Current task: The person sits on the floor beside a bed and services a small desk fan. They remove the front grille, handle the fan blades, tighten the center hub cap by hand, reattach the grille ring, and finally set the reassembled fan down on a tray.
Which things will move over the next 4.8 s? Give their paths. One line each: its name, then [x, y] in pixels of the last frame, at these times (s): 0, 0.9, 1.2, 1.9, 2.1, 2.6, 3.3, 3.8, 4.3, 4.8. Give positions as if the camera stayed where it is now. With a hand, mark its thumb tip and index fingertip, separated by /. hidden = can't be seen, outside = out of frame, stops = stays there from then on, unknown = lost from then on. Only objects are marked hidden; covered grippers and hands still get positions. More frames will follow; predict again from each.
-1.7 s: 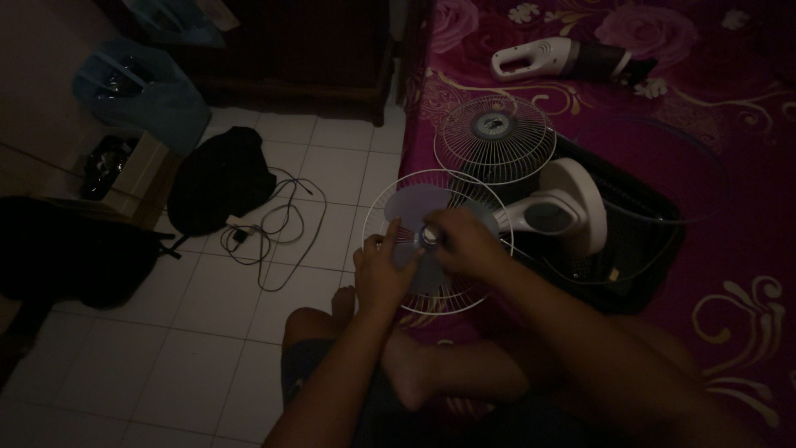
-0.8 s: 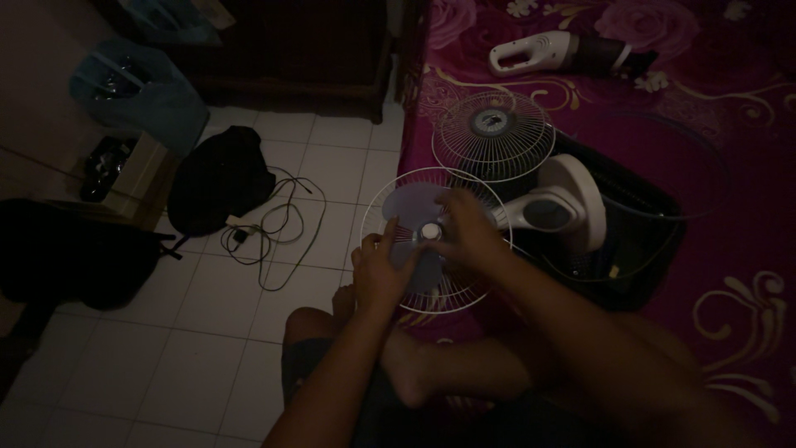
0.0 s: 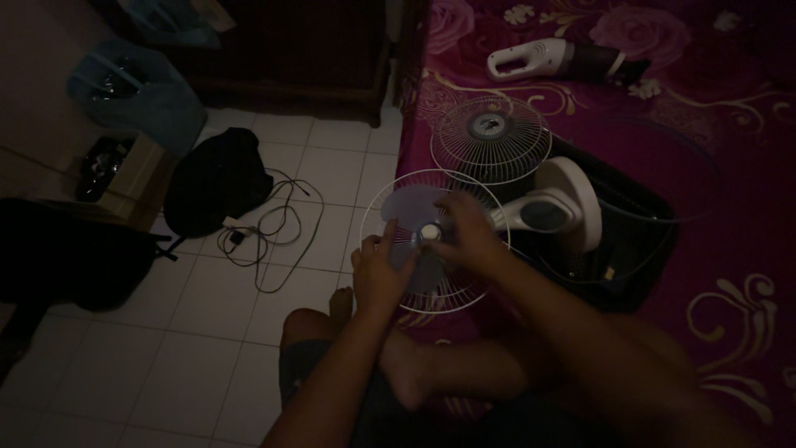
white desk fan: [478, 228] [476, 230] [476, 230] [478, 233] [478, 234] [479, 235] [477, 239] [478, 242] [479, 257] [472, 256]
white fan hub cap: [430, 231] [428, 236] [428, 235] [428, 235] [429, 238] [433, 243] [439, 250] stops
blue plastic grille ring: [647, 169] [647, 169] [647, 169] [647, 169] [647, 169] [647, 169] [647, 169] [647, 169] [680, 181] [754, 94]
left hand: [420, 255]/[394, 219] [420, 259]/[395, 223] [418, 260]/[396, 224] [418, 265]/[397, 229] [419, 263]/[398, 228] [418, 269]/[399, 228] [391, 258]/[387, 250] [374, 262]/[379, 260] [380, 269]/[386, 268] [377, 263]/[378, 259]
right hand: [434, 243]/[441, 203] [431, 250]/[426, 234] [426, 250]/[440, 233] [439, 257]/[428, 239] [432, 249]/[428, 235] [427, 250]/[427, 240] [509, 219]/[502, 198] [632, 236]/[645, 214] [668, 218]/[673, 217] [726, 155]/[738, 144]

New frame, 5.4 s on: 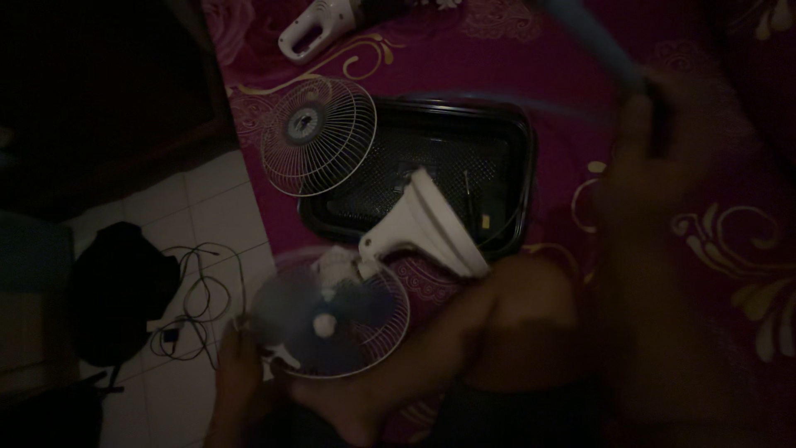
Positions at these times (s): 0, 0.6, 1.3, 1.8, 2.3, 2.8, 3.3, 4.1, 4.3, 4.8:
white desk fan: [363, 284] [372, 189] [414, 168] stops
white fan hub cap: [325, 325] [332, 195] [368, 179] [364, 188] [356, 188] stops
blue plastic grille ring: [535, 56] [579, 67] [515, 65] [515, 17] [362, 121] [288, 171] [266, 345] [307, 287] [319, 306] [341, 305]
left hand: [245, 327]/[244, 310] [213, 137]/[227, 146] [299, 141]/[299, 137] [296, 163]/[277, 136] [377, 116]/[350, 85] [211, 147]/[178, 106] [231, 286]/[174, 282] [217, 315]/[195, 320] [244, 265]/[187, 252] [318, 255]/[304, 229]
right hand: [642, 100]/[644, 82] [688, 111]/[703, 85] [556, 146]/[559, 137] [624, 143]/[615, 131] outside/[670, 1] [468, 104]/[457, 103] [384, 217]/[370, 208] [387, 236]/[372, 230] [386, 235]/[372, 229] [379, 237]/[367, 233]

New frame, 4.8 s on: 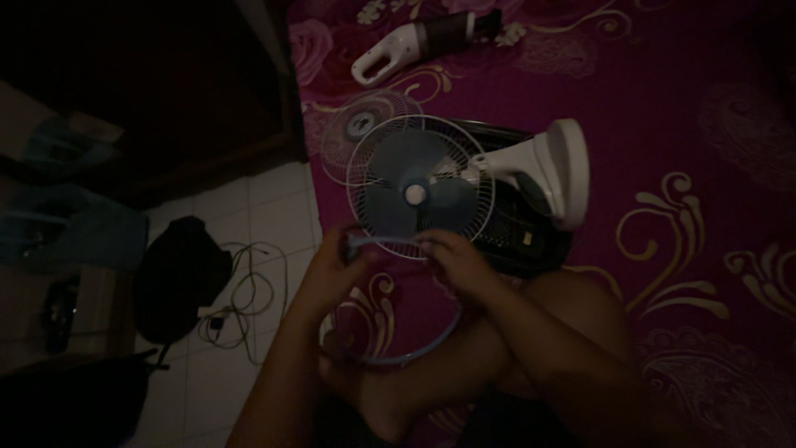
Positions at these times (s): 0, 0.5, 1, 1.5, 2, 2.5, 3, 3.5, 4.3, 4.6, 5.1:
blue plastic grille ring: [389, 299] [396, 290] [396, 288] [397, 299] [405, 313] [399, 312] [399, 312] [400, 318] [396, 319] [403, 322] [343, 302]
left hand: [371, 254]/[360, 229] [372, 250]/[368, 232] [378, 259]/[374, 233] [379, 284]/[385, 251] [377, 302]/[389, 277] [372, 298]/[385, 274] [373, 302]/[389, 276] [370, 314]/[383, 290] [373, 313]/[386, 289] [375, 312]/[383, 287] [299, 327]/[285, 298]
right hand: [425, 246]/[414, 242] [442, 241]/[431, 236] [452, 236]/[440, 230] [451, 241]/[436, 237] [450, 241]/[434, 240] [448, 242]/[432, 241] [451, 242]/[434, 242] [446, 251]/[432, 252] [444, 251]/[429, 253] [469, 224]/[466, 223] [508, 215]/[515, 220]

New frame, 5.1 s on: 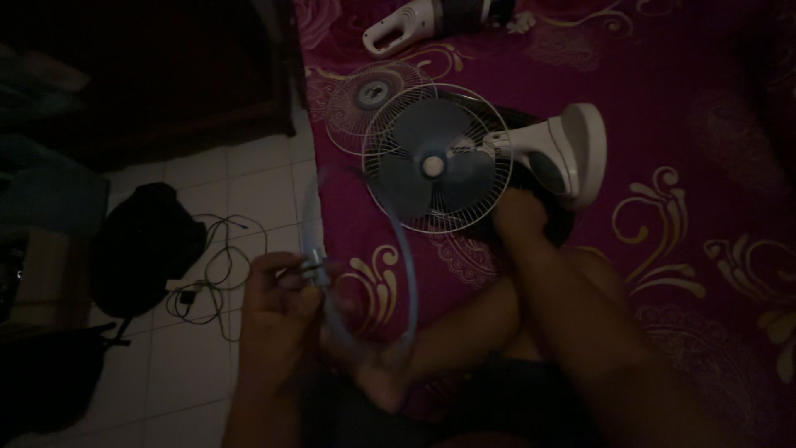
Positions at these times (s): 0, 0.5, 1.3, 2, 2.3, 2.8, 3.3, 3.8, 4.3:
blue plastic grille ring: [359, 265] [306, 219] [295, 205] [294, 186] [298, 193] [282, 198] [234, 201] [248, 212] [267, 215]
black-handled screwdriver: hidden hidden [391, 267] [353, 235] [356, 229] [360, 235] [381, 232] [389, 233] [399, 233]
left hand: [316, 287]/[298, 259] [291, 237]/[261, 217] [273, 246]/[233, 232] [269, 223]/[232, 214] [277, 223]/[248, 213] [283, 227]/[256, 214] [300, 232]/[275, 217] [302, 240]/[275, 221] [312, 253]/[283, 241]
right hand: [501, 200]/[506, 206] [518, 185]/[524, 183] [432, 304]/[409, 249] [369, 264]/[355, 222] [384, 262]/[359, 230] [391, 255]/[363, 225] [385, 266]/[390, 215] [392, 257]/[396, 226] [412, 258]/[410, 214]

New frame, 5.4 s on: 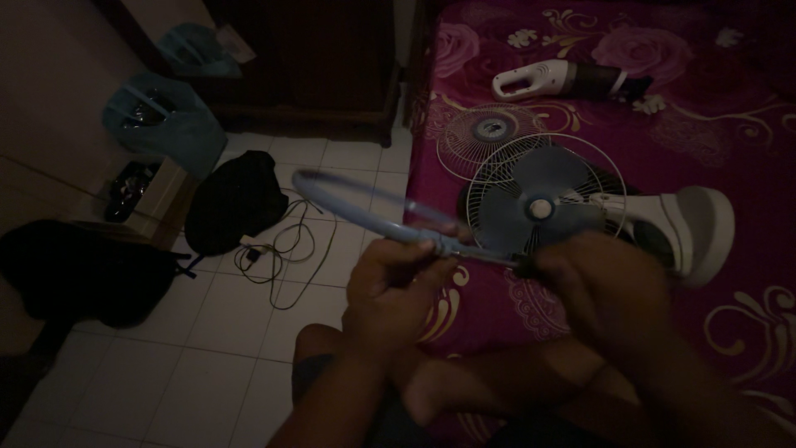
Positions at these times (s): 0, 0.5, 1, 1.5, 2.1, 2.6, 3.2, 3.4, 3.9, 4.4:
blue plastic grille ring: [392, 215] [387, 225] [407, 213] [402, 213] [402, 242] [518, 227] [566, 268] [569, 269] [541, 337] [538, 337]
black-handled screwdriver: [522, 265] [515, 265] [512, 262] [508, 262] [493, 302] [605, 295] [687, 305] [661, 309] hidden hidden
white wire front grille: [489, 141] [489, 141] [489, 141] [489, 141] [489, 141] [489, 141] [489, 141] [489, 141] [494, 148] [467, 118]
left hand: [446, 268]/[427, 249] [444, 260]/[423, 238] [441, 255]/[423, 236] [439, 254]/[420, 237] [433, 282]/[416, 266] [540, 337]/[558, 312] [525, 326]/[530, 306] [483, 304]/[483, 291] [436, 178]/[433, 184] [411, 126]/[414, 147]
right hand: [538, 268]/[527, 261] [523, 295]/[533, 255] [525, 288]/[541, 252] [519, 287]/[538, 256] [491, 320]/[492, 295] [596, 305]/[580, 286] [663, 306]/[654, 300] [646, 313]/[641, 296] [621, 342]/[618, 316] [617, 340]/[610, 315]

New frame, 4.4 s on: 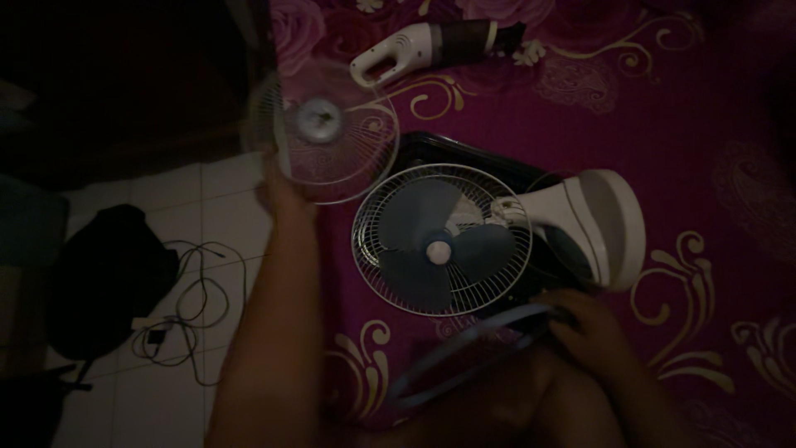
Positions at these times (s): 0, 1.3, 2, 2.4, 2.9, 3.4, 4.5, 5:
blue plastic grille ring: [475, 353] [486, 372] [486, 372] [486, 372] [486, 372] [486, 372] [494, 354] [466, 261]
black-handled screwdriver: hidden [549, 224] [542, 224] [565, 216] [541, 229] [547, 233] [595, 309] [568, 192]
white wire front grille: [323, 129] [421, 247] [416, 285] [444, 227] [437, 239] [440, 239] [443, 232] [446, 228]
left hand: [266, 149]/[283, 167] [334, 242]/[344, 234] [399, 230]/[374, 192] [382, 250]/[321, 197] [386, 260]/[338, 224] [388, 251]/[350, 214] [399, 233]/[364, 216] [398, 224]/[381, 204]
right hand: [551, 326]/[539, 299] [529, 236]/[530, 211] [523, 235]/[508, 210] [550, 223]/[534, 211] [523, 239]/[528, 221] [522, 239]/[527, 219] [577, 340]/[573, 306] [553, 193]/[560, 182]

